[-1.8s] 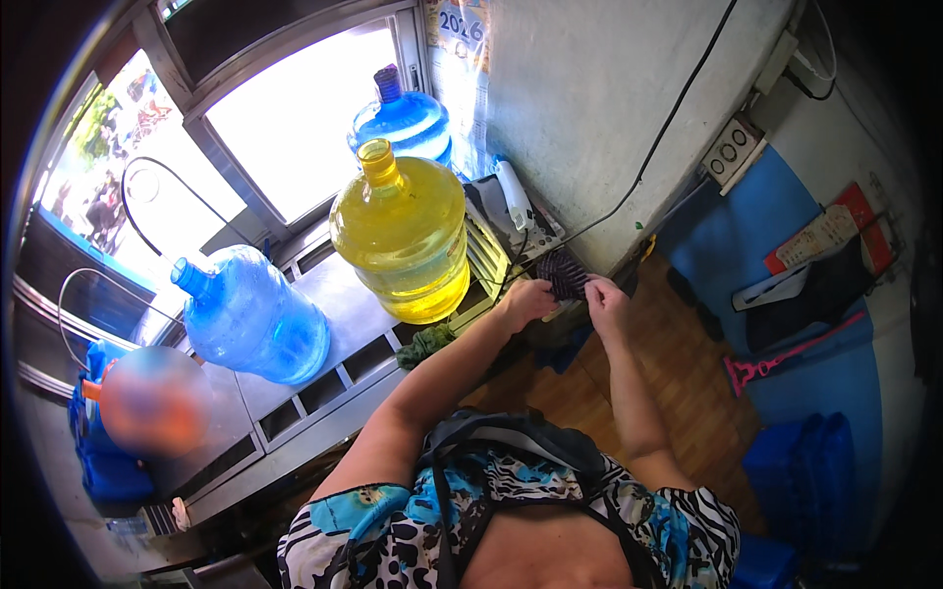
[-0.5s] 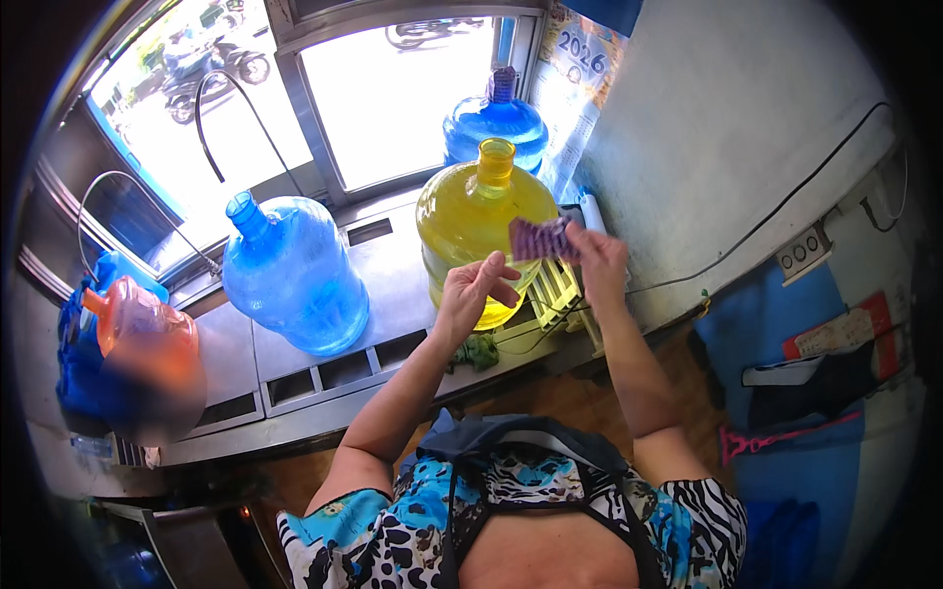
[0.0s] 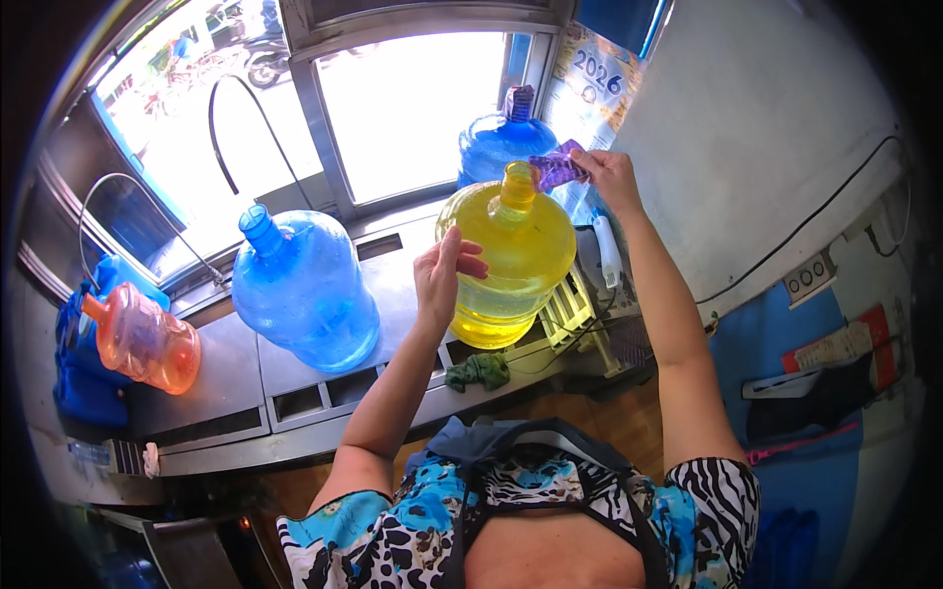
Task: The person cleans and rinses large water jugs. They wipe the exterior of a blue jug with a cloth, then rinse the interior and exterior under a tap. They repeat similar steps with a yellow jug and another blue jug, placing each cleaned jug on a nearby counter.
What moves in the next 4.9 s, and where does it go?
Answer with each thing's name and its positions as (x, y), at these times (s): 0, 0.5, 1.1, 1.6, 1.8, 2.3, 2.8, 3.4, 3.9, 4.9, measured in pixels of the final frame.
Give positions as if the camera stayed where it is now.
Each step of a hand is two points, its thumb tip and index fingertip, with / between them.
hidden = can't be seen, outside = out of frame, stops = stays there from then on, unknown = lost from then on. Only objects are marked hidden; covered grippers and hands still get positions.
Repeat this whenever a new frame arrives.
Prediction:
purple printed plastic seal sleeve: (557, 168) (529, 160) (523, 179) (522, 179) (518, 177) (518, 184) (518, 184) hidden hidden hidden
left hand: (452, 230)/(475, 252) (507, 155)/(515, 164) (517, 193)/(507, 161) (542, 198)/(494, 148) (532, 193)/(485, 146) (529, 248)/(457, 190) outside outside outside unknown
right hand: (572, 151)/(574, 173) (553, 138)/(542, 145) (517, 199)/(555, 141) (569, 278)/(593, 244) (562, 327)/(573, 294) (530, 394)/(529, 360) (482, 481)/(464, 467) outside (207, 572)/(199, 566) (125, 560)/(128, 555)

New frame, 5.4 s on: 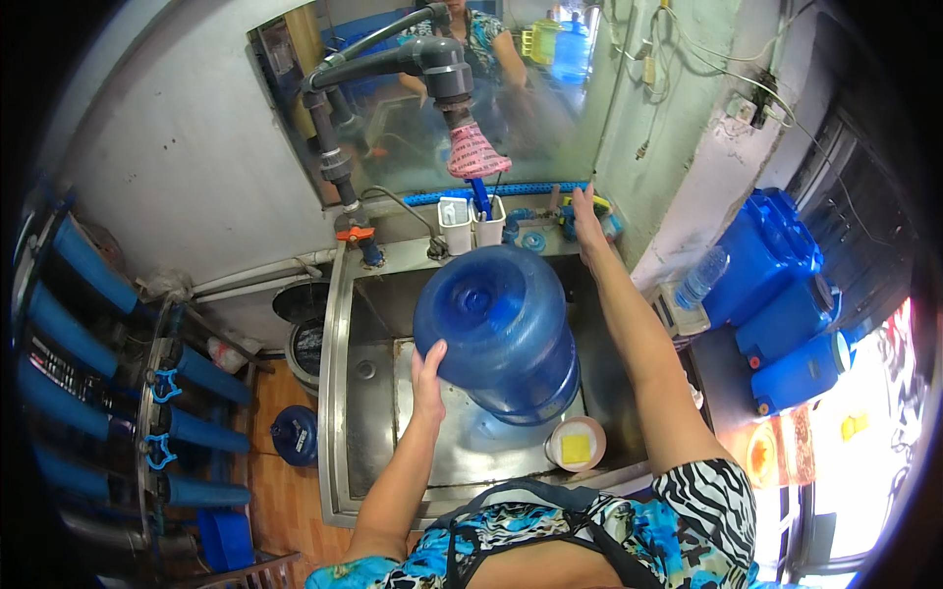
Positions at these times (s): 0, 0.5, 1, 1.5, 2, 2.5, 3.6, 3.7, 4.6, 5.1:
large translucent blue water jug: (501, 331) (492, 346) (562, 348) (554, 356) (579, 380) (567, 400) (499, 395) (537, 408) (563, 366) (542, 408)
left hand: (443, 342)/(435, 328) (377, 352)/(408, 348) (469, 347)/(479, 336) (460, 376)/(472, 373) (448, 403)/(474, 384) (435, 441)/(473, 418) (377, 411)/(416, 394) (407, 447)/(452, 429) (453, 421)/(468, 392) (437, 465)/(467, 442)
right hand: (581, 187)/(592, 184) (577, 283)/(571, 260) (657, 367)/(627, 347) (657, 363)/(618, 345) (678, 372)/(627, 361) (673, 374)/(624, 357) (617, 399)/(579, 361) (648, 380)/(600, 358) (661, 354)/(619, 343) (647, 370)/(600, 355)

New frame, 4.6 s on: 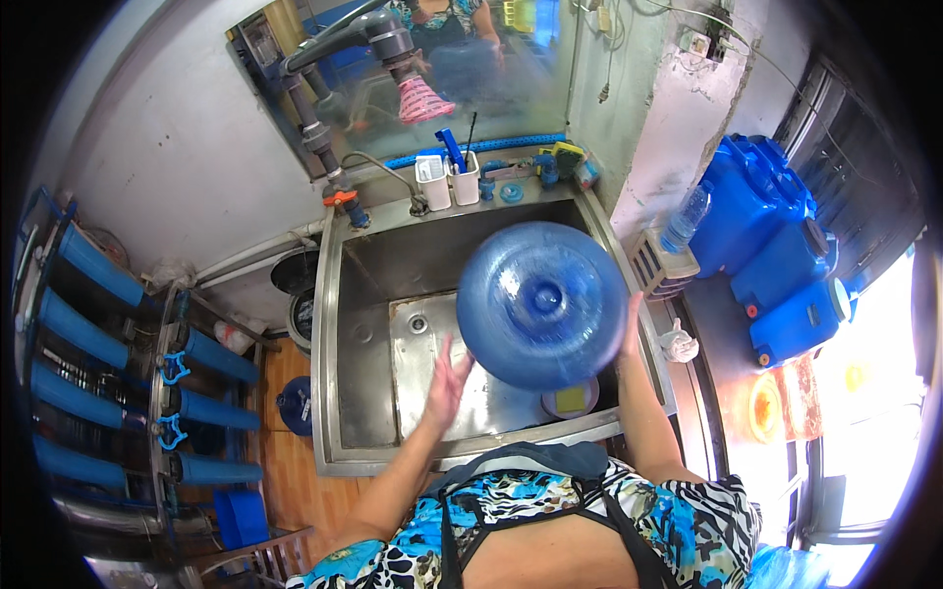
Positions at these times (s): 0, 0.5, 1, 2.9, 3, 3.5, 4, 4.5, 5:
large translucent blue water jug: (542, 306) (525, 346) (489, 298) (533, 281) (553, 259) (578, 289) (537, 306) (480, 295) (456, 297)
left hand: (431, 358)/(450, 335) (420, 406)/(452, 385) (385, 306)/(422, 292) (466, 302)/(480, 307) (456, 275)/(477, 275) (459, 295)/(485, 282) (442, 308)/(463, 293) (393, 313)/(414, 298) (380, 311)/(405, 297)
right hand: (640, 289)/(600, 283) (625, 304)/(579, 294) (571, 341)/(568, 309) (616, 278)/(585, 279) (642, 269)/(609, 266) (664, 302)/(629, 293) (632, 327)/(604, 305) (588, 317)/(566, 299) (573, 312)/(546, 294)

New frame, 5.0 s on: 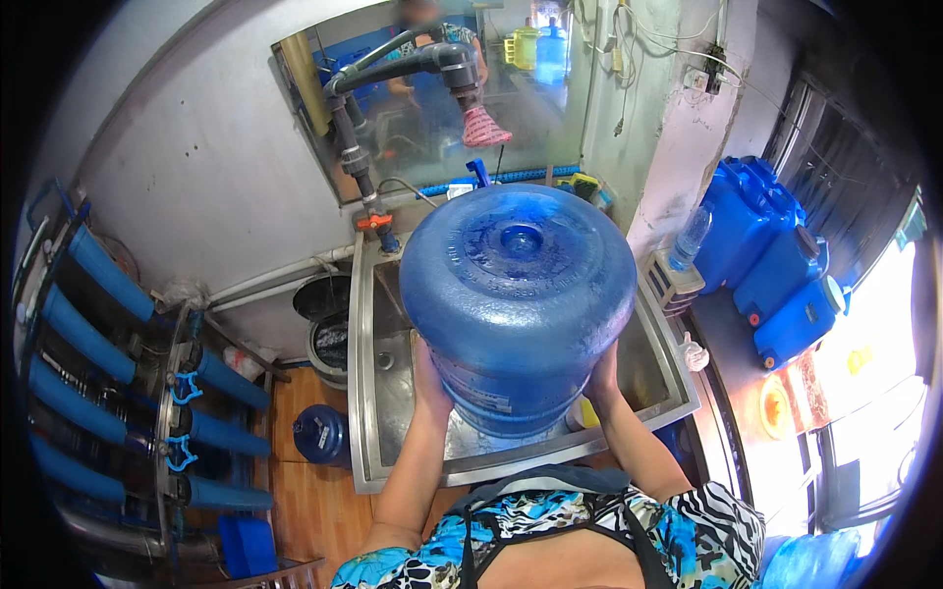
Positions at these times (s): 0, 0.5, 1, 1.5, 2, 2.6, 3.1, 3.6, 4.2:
large translucent blue water jug: (517, 306) (582, 313) (778, 457) (805, 502) (816, 518) (830, 469) (816, 481) hidden hidden
left hand: (424, 329)/(446, 317) (458, 325)/(482, 317) (683, 342)/(675, 311) (743, 515)/(769, 444) (749, 511)/(778, 463) (524, 482)/(506, 475) (491, 494)/(474, 493) (419, 526)/(413, 530) (431, 549)/(420, 552)
right hand: (611, 324)/(582, 310) (651, 346)/(624, 326) (824, 385)/(798, 353) (821, 505)/(807, 480) (775, 519)/(813, 518) (821, 440)/(851, 448) (646, 452)/(671, 435) (393, 494)/(377, 480) (351, 483)/(352, 456)

